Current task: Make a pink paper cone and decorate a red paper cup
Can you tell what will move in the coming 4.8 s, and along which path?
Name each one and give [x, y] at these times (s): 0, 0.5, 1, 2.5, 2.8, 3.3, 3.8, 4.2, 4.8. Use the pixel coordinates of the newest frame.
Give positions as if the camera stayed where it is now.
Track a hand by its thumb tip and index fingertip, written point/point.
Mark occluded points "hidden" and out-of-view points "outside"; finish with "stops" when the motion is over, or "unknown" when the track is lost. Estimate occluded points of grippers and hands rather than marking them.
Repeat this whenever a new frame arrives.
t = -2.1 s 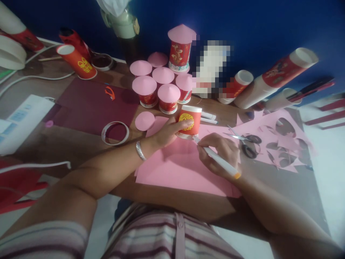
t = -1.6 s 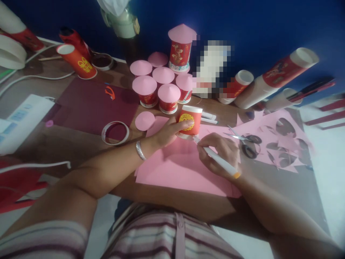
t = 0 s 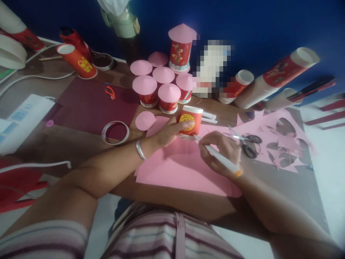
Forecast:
white marker with orange end: [219, 158] [220, 155] [219, 157] [218, 157] [219, 159] [215, 164] [214, 162] [217, 158] [221, 161]
right hand: [202, 143]/[201, 147] [204, 141]/[202, 145] [203, 143]/[201, 148] [202, 144]/[200, 149] [202, 145]/[201, 150] [199, 146]/[198, 153] [200, 144]/[197, 150] [199, 145]/[198, 149] [199, 148]/[199, 151]

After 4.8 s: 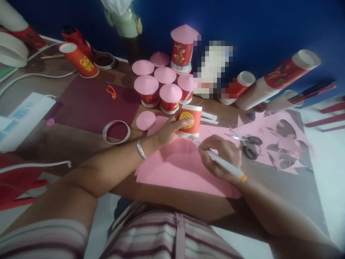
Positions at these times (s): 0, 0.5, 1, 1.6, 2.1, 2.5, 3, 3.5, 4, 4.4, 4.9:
white marker with orange end: [222, 162] [218, 164] [219, 162] [220, 162] [221, 160] [222, 160] [218, 147] [227, 124] [221, 91] [224, 83] [223, 101]
right hand: [200, 148]/[201, 151] [200, 149]/[198, 150] [201, 149]/[201, 149] [202, 148]/[201, 150] [203, 147]/[202, 148] [204, 146]/[203, 148] [207, 137]/[203, 134] [214, 126]/[210, 120] [217, 95]/[211, 92] [214, 94]/[214, 85] [219, 106]/[208, 99]

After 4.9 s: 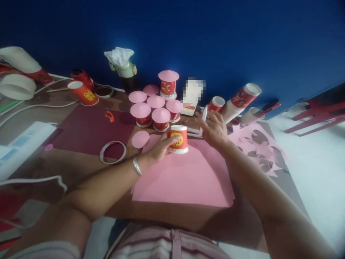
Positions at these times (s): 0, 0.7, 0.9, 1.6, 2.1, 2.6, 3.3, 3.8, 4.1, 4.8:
red paper cup with gold emblem: [178, 140] [183, 145] [187, 149] stops
white marker with orange end: [204, 119] [206, 130] [201, 132] [212, 132] [210, 133] [201, 132] [191, 136] [193, 136] hidden hidden
white marker with green end: [194, 135] [194, 135] [194, 135] [194, 135] [194, 135] [194, 135] [194, 135] [194, 133] [194, 133] [204, 131]
left hand: [180, 137]/[181, 132] [186, 152]/[186, 134] [184, 148]/[188, 132] [185, 135]/[182, 137] [187, 135]/[187, 134] [186, 133]/[184, 133] [182, 137]/[183, 138] [185, 134]/[186, 134] [182, 131]/[186, 123] [189, 133]/[183, 132]
right hand: [201, 123]/[192, 118] [203, 133]/[197, 130] [199, 136]/[193, 133] [207, 128]/[205, 128] [201, 130]/[203, 133] [206, 128]/[205, 131] [198, 136]/[198, 136] [196, 135]/[198, 135] [200, 134]/[199, 133] [208, 126]/[204, 127]

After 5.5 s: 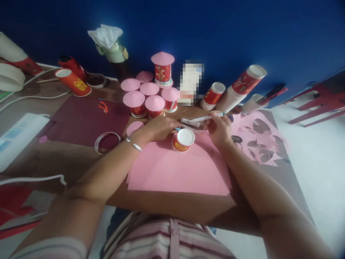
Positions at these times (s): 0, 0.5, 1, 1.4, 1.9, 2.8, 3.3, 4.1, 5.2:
red paper cup with gold emblem: [184, 140] [185, 142] [178, 128] [176, 127] [177, 128] [176, 128] [178, 128] [173, 126] [175, 129]
white marker with green end: [206, 118] [212, 118] [216, 119] [208, 138] [195, 155] [191, 153] [189, 152] [193, 155] [191, 154]
left hand: [172, 129]/[179, 131] [181, 153]/[190, 132] [176, 129]/[181, 128] [174, 125]/[181, 128] [174, 125]/[183, 123] [173, 124]/[182, 117] [175, 125]/[183, 120] [172, 123]/[179, 115] [175, 127]/[180, 118]
right hand: [212, 112]/[210, 116] [209, 114]/[211, 118] [211, 114]/[213, 119] [197, 139]/[200, 141] [189, 155]/[188, 156] [187, 151]/[187, 152] [184, 151]/[185, 152] [181, 152]/[184, 152] [184, 151]/[185, 153]

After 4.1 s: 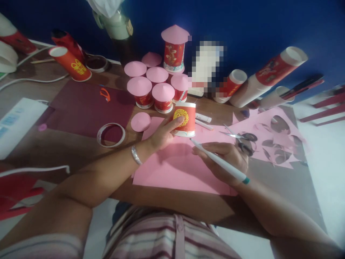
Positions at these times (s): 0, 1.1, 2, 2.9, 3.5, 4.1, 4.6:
right hand: [193, 150]/[197, 150] [196, 149]/[199, 152] [198, 153]/[194, 152] [196, 149]/[200, 150] [200, 145]/[201, 153] [199, 150]/[200, 150] [201, 148]/[199, 150]

